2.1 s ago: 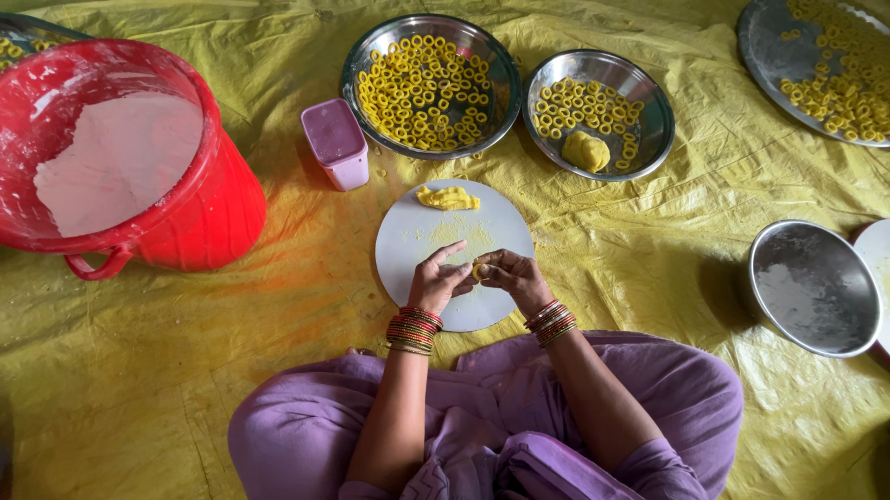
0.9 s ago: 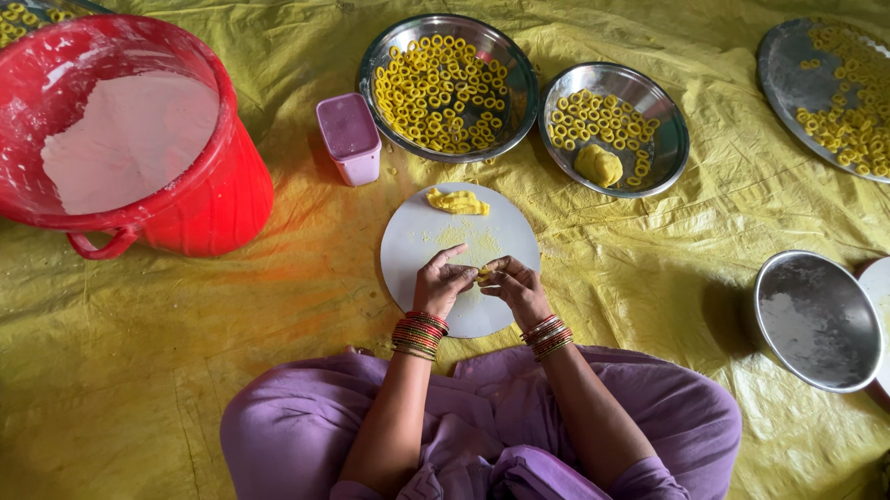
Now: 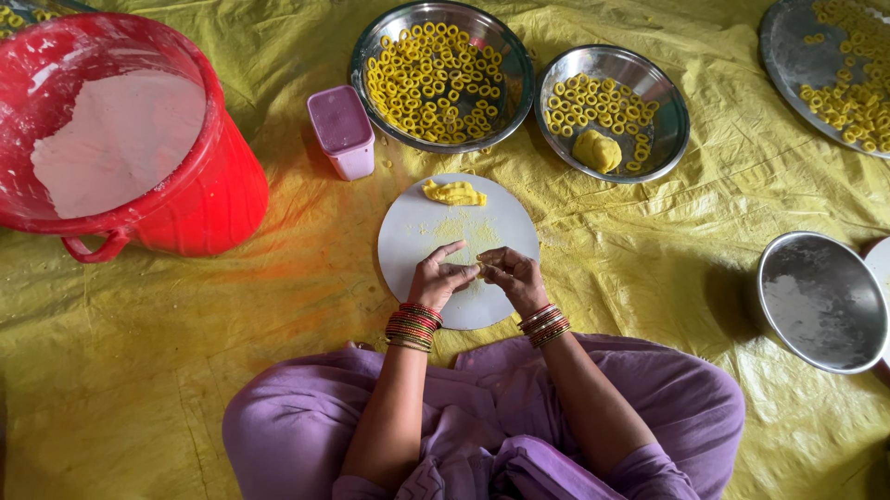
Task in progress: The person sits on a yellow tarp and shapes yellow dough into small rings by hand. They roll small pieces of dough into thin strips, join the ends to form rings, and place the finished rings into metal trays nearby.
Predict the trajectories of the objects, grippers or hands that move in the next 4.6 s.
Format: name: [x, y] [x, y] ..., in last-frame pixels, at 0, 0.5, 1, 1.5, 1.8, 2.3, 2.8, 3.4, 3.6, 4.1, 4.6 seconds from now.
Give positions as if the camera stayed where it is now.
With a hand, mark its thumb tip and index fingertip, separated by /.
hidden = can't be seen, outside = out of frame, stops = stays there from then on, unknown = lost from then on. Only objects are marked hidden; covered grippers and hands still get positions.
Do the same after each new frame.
small yellow dough ring: [478, 264] [474, 265] [476, 261] [475, 266] [474, 265] [477, 262] [477, 261] [478, 261] [475, 263] [496, 252] [644, 155]
left hand: [474, 271]/[465, 243] [471, 270]/[456, 236] [471, 266]/[459, 234] [470, 264]/[461, 236] [463, 256]/[459, 240] [475, 268]/[466, 266] [467, 261]/[466, 268] [470, 263]/[467, 267] [468, 258]/[466, 265] [456, 258]/[458, 263] [465, 260]/[462, 259]
right hand: [484, 268]/[481, 258] [486, 266]/[480, 251] [487, 267]/[481, 259] [490, 267]/[479, 259] [488, 268]/[482, 262] [488, 266]/[483, 262] [489, 264]/[482, 258] [490, 264]/[481, 257] [489, 263]/[479, 259] [505, 252]/[499, 246] [659, 145]/[652, 145]

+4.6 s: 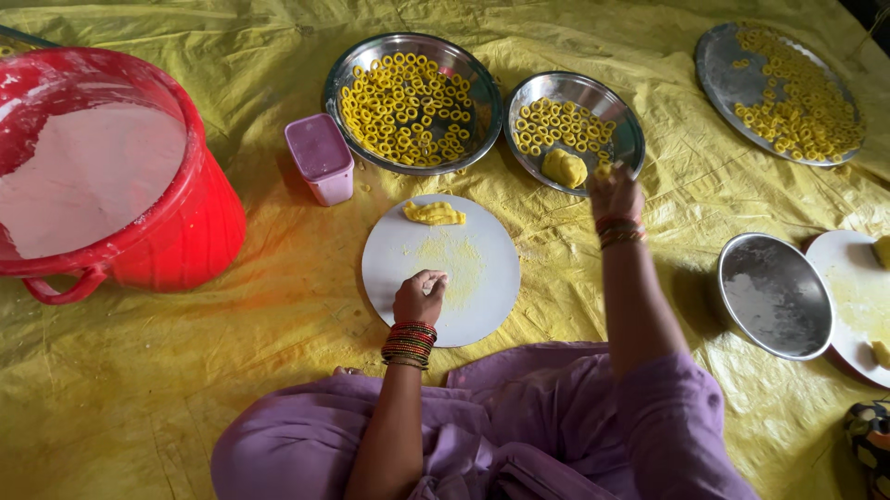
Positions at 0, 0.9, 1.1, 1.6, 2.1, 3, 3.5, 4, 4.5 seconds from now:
left hand: [446, 278]/[442, 277] [423, 300]/[430, 293] [419, 310]/[405, 283] [412, 321]/[405, 286] [424, 339]/[400, 287] [417, 319]/[405, 280] [439, 331]/[374, 262] [433, 304]/[370, 255] [412, 284]/[378, 256]
right hand: [618, 160]/[611, 160] [493, 262]/[501, 241] [441, 325]/[465, 276] [443, 318]/[477, 268] [435, 321]/[486, 250] [469, 283]/[477, 231] [465, 281]/[485, 229] [462, 279]/[482, 223] [445, 289]/[489, 225]

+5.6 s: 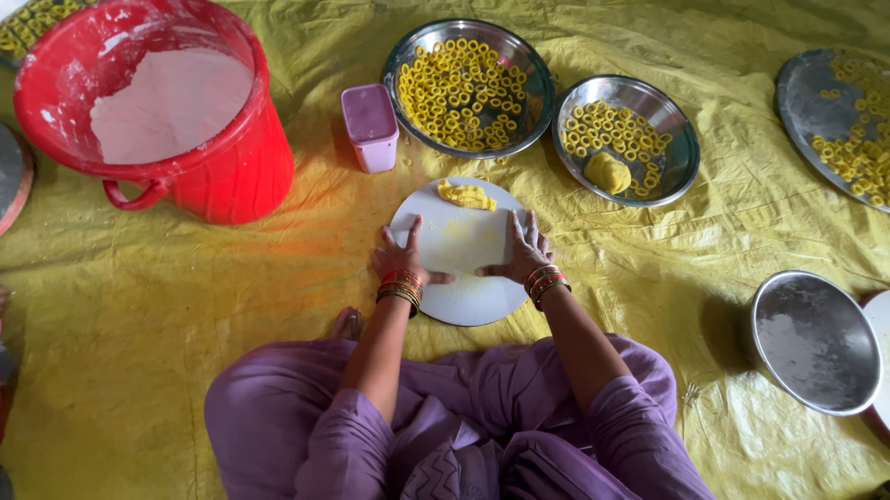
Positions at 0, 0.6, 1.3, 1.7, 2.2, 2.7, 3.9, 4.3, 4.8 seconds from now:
left hand: [451, 283]/[416, 215] [456, 278]/[415, 211] [467, 276]/[416, 212] [478, 267]/[423, 223] [452, 270]/[424, 208] [450, 269]/[418, 206] [445, 256]/[420, 213] [439, 236]/[423, 217] [441, 240]/[423, 217]
right hand: [478, 279]/[513, 210] [469, 274]/[511, 209] [464, 257]/[514, 209] [469, 249]/[516, 213] [481, 262]/[520, 206] [434, 229]/[510, 187] [475, 247]/[524, 222] [407, 321]/[416, 273] [464, 254]/[509, 223]

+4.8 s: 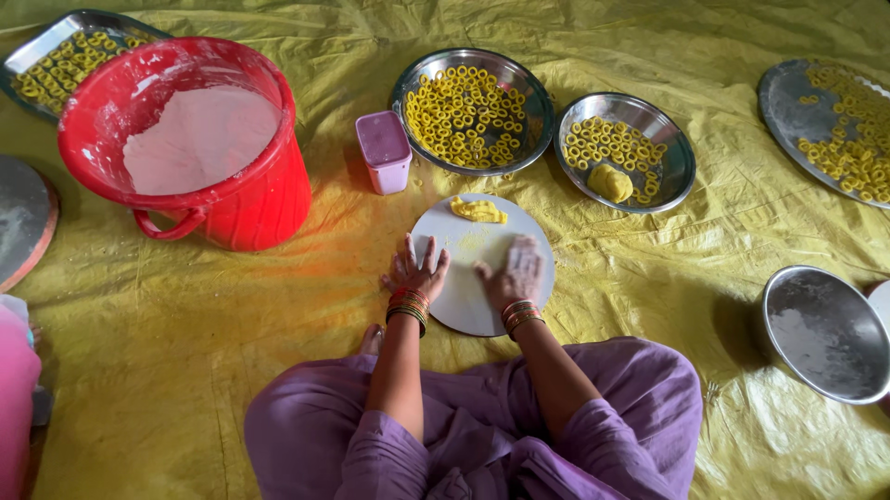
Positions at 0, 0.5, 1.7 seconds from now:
left hand: [448, 256]/[429, 237] [460, 273]/[432, 240] [450, 261]/[430, 241]
right hand: [471, 268]/[512, 236] [453, 238]/[456, 229] [449, 250]/[491, 215]

